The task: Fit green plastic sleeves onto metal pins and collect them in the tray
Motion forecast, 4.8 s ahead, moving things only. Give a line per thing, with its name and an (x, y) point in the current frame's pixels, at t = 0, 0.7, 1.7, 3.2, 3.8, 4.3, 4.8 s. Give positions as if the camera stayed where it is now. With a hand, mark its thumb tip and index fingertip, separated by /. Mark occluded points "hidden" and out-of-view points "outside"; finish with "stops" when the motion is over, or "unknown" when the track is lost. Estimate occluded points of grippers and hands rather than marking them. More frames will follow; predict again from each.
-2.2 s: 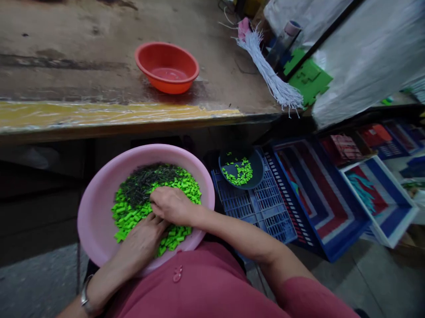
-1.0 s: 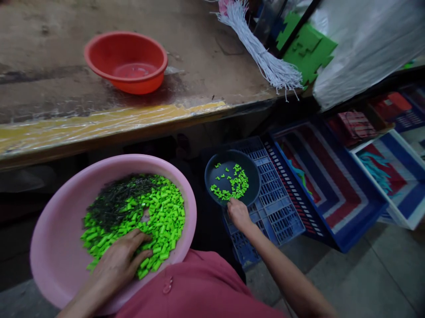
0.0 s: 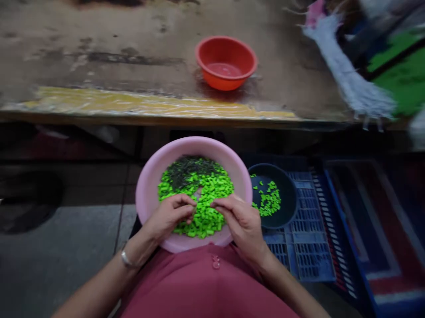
green plastic sleeve: (195, 205) (183, 199) (186, 207) (191, 210) (189, 206) (191, 211) (192, 212)
thin dark metal pin: (211, 206) (187, 196) (188, 203) (195, 210) stops
left hand: (195, 207)/(193, 206) (183, 193)/(187, 200) (187, 200)/(187, 208) (194, 204)/(190, 210) (191, 201)/(186, 209) (192, 204)/(189, 210) (194, 205)/(191, 212)
right hand: (219, 208)/(210, 206) (192, 202)/(188, 199) (190, 206)/(186, 210) (196, 210)/(194, 214) (197, 211)/(191, 213) (195, 207)/(195, 211) (193, 212)/(199, 211)

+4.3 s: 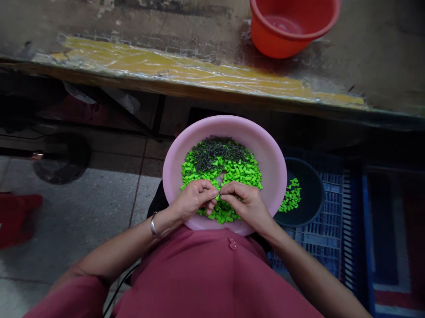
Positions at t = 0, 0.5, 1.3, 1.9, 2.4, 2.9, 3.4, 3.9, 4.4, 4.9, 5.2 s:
green plastic sleeve: (218, 197) (219, 199) (224, 205) (222, 200) (222, 199) (227, 214) hidden hidden hidden hidden hidden
thin dark metal pin: (220, 195) (221, 196) (224, 203) (226, 200) (223, 202) (228, 211) hidden hidden hidden hidden hidden
thin dark metal pin: hidden hidden hidden hidden hidden hidden hidden hidden hidden (220, 177) (226, 185)
left hand: (222, 191)/(215, 196) (224, 192)/(216, 198) (221, 204)/(220, 208) (225, 195)/(218, 197) (223, 199)/(220, 201) (226, 218)/(226, 218) (204, 183)/(201, 188) (211, 192)/(213, 191) (203, 190)/(205, 193) (211, 184)/(212, 183) (212, 179)/(212, 177)
right hand: (222, 194)/(221, 198) (219, 199)/(226, 199) (224, 205)/(223, 203) (232, 203)/(224, 201) (227, 200)/(224, 206) (226, 213)/(225, 208) (300, 194)/(299, 194) (248, 180)/(242, 178) (215, 182)/(215, 184) (222, 180)/(221, 178) (228, 185)/(228, 182)

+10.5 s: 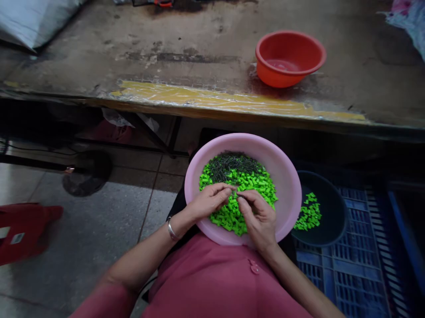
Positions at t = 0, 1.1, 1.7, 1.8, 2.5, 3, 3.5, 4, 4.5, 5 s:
green plastic sleeve: hidden (232, 198) (232, 198) (232, 199) (229, 197) (232, 196) (232, 203) (231, 204) (231, 208) (232, 208)
thin dark metal pin: (236, 193) (236, 196) (236, 198) (234, 199) (231, 196) (236, 195) (235, 208) stops
left hand: (232, 191)/(234, 194) (231, 199)/(232, 194) (233, 197)/(232, 196) (232, 197)/(232, 196) (231, 197)/(230, 196) (234, 191)/(231, 198) (234, 199)/(234, 202) (234, 200)/(231, 202) (235, 203)/(231, 207) (235, 202)/(232, 206)
right hand: (240, 200)/(236, 197) (241, 201)/(236, 201) (240, 203)/(235, 204) (238, 205)/(233, 205) (234, 200)/(230, 205) (239, 200)/(235, 196) (238, 211)/(235, 213) (235, 208)/(239, 209) (233, 210)/(238, 211) (233, 207)/(238, 206)

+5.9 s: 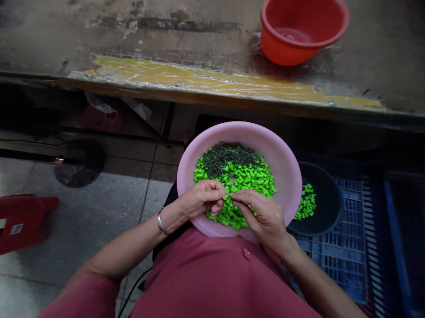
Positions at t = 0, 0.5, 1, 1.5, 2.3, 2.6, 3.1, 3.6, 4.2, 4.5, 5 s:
green plastic sleeve: (226, 196) (226, 196) (228, 200) (230, 205) (233, 211) (239, 215) hidden hidden hidden hidden hidden
thin dark metal pin: (230, 196) (228, 195) (231, 201) (233, 205) (236, 209) (241, 215) hidden hidden hidden hidden hidden
left hand: (228, 192)/(223, 197) (227, 191)/(225, 194) (230, 203)/(234, 205) (232, 203)/(231, 203) (238, 207)/(230, 205) (239, 208)/(235, 208) (223, 197)/(224, 199) (222, 201)/(222, 204) (225, 198)/(228, 199) (230, 196)/(228, 192) (233, 199)/(228, 193)
right hand: (238, 203)/(229, 201) (233, 201)/(227, 200) (234, 203)/(230, 213) (237, 208)/(234, 213) (233, 216)/(234, 208) (240, 218)/(239, 212) (319, 208)/(317, 206) (234, 190)/(231, 195) (227, 190)/(228, 194) (230, 189)/(230, 194) (228, 193)/(233, 198)

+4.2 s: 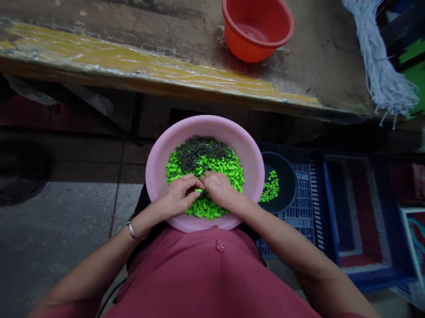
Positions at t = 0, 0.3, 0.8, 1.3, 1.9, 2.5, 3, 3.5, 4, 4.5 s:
green plastic sleeve: (198, 190) (200, 184) (200, 185) (196, 186) (196, 181) (199, 182) (197, 181) (200, 186) stops
thin dark metal pin: hidden hidden (204, 185) (206, 183) (206, 180) (204, 184) (199, 183) (201, 191) (200, 193) (203, 187)
left hand: (200, 191)/(204, 191) (204, 189)/(202, 185) (207, 191)/(202, 186) (205, 191)/(201, 187) (201, 184)/(198, 179) (200, 180)/(197, 180) (199, 179)/(196, 180) (202, 180)/(196, 185) stops
right hand: (203, 183)/(204, 188) (205, 182)/(205, 186) (201, 186)/(207, 190) (208, 180)/(204, 185) (208, 184)/(208, 182) (206, 188)/(203, 190) (202, 186)/(198, 190) (204, 192)/(202, 196) (202, 193)/(202, 199) (207, 189)/(201, 191)

